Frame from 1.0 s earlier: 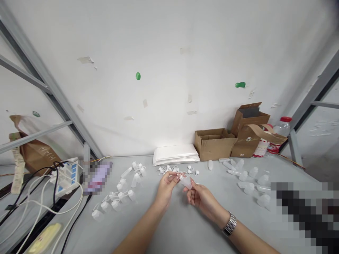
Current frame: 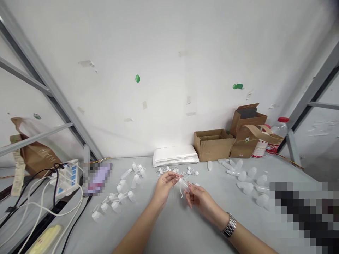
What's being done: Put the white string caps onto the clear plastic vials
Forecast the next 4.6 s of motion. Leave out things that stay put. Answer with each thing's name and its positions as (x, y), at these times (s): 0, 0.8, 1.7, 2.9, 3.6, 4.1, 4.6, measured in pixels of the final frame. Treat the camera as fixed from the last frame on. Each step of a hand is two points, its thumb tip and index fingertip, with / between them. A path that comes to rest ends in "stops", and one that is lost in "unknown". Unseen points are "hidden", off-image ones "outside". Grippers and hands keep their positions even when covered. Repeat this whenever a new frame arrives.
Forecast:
left hand: (179, 177)/(179, 176) (182, 181)/(182, 183) (170, 170)/(170, 169) (174, 174)/(174, 170) (172, 172)/(174, 173) (171, 172)/(173, 172) (173, 172)/(177, 174)
right hand: (188, 183)/(186, 194) (189, 182)/(191, 184) (189, 185)/(190, 186) (188, 186)/(188, 188) stops

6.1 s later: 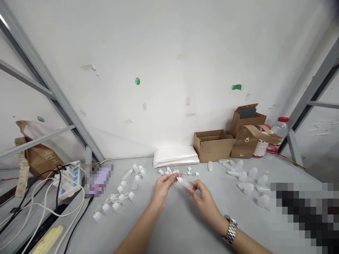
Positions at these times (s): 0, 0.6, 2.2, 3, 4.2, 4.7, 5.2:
clear plastic vial: (186, 184) (186, 182) (142, 186) stops
white string cap: (180, 181) (181, 178) (141, 183) stops
clear plastic vial: (210, 167) (210, 167) (210, 167) (210, 171) (185, 180) (186, 178) (184, 181)
left hand: (176, 175)/(179, 174) (168, 170)/(170, 165) unknown
right hand: (188, 186)/(188, 189) (188, 185)/(188, 182) (152, 182)/(155, 172) (208, 172)/(207, 169) (185, 182)/(185, 185) (187, 179)/(186, 183) (185, 182)/(185, 185)

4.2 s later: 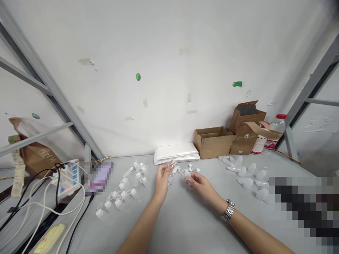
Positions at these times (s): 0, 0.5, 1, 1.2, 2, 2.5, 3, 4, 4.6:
clear plastic vial: (188, 176) (189, 174) (187, 176) (186, 176) (188, 175) (190, 171) (186, 176) (182, 180) (185, 178)
white string cap: hidden hidden hidden hidden (171, 169) (175, 169) (179, 171) (177, 175) (181, 173)
left hand: (170, 166)/(170, 169) (169, 165)/(167, 170) (166, 168)/(172, 167) (172, 172)/(179, 165) (174, 170)/(174, 171) (174, 167)/(172, 170) (178, 169)/(177, 172) (173, 168)/(172, 171) (181, 171)/(183, 170)
right hand: (187, 177)/(187, 181) (189, 175)/(188, 178) (187, 178)/(187, 180) (187, 179)/(186, 182) (189, 177)/(187, 179) (191, 172)/(186, 176) (187, 176)/(182, 180) (182, 184)/(183, 190) (183, 182)/(183, 181)

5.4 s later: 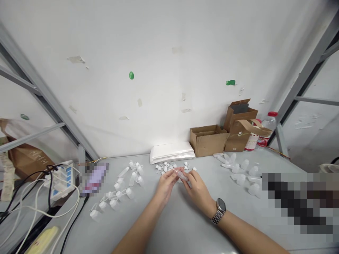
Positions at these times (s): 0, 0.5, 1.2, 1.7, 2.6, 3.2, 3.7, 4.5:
right hand: (184, 180)/(180, 176) (182, 179)/(179, 181) (181, 181)/(180, 183) (180, 179)/(181, 180) (182, 179)/(181, 182) (182, 178)/(179, 185) (183, 177)/(182, 185) (186, 173)/(183, 180)

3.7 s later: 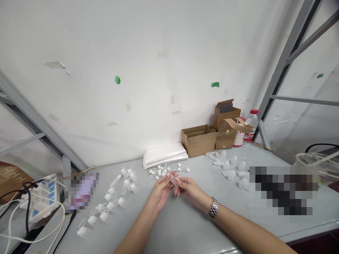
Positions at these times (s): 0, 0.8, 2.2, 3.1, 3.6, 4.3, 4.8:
left hand: (171, 176)/(173, 172) (166, 171)/(169, 172) (169, 179)/(168, 172) (168, 174)/(167, 172) (167, 174)/(166, 172) (169, 175)/(167, 169) (169, 175)/(167, 168)
right hand: (176, 179)/(177, 188) (179, 175)/(177, 182) (176, 178)/(179, 178) (178, 183)/(178, 183) (180, 182)/(177, 182) (178, 174)/(177, 185) (175, 180)/(176, 182)

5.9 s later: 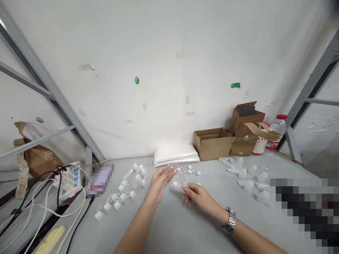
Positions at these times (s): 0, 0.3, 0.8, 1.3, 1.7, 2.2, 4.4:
clear plastic vial: (180, 188) (181, 182) (182, 183) (182, 184) (182, 183) (182, 183) (137, 202)
white string cap: (175, 184) (177, 179) (177, 180) (177, 181) (177, 180) (178, 180) (135, 198)
left hand: (170, 168)/(172, 166) (168, 169)/(171, 166) (174, 174)/(176, 170) stops
right hand: (183, 186)/(186, 197) (185, 182)/(188, 192) (184, 185)/(188, 192) (184, 186)/(189, 192) (185, 185)/(188, 192) (185, 185)/(190, 193) (162, 188)/(165, 181)

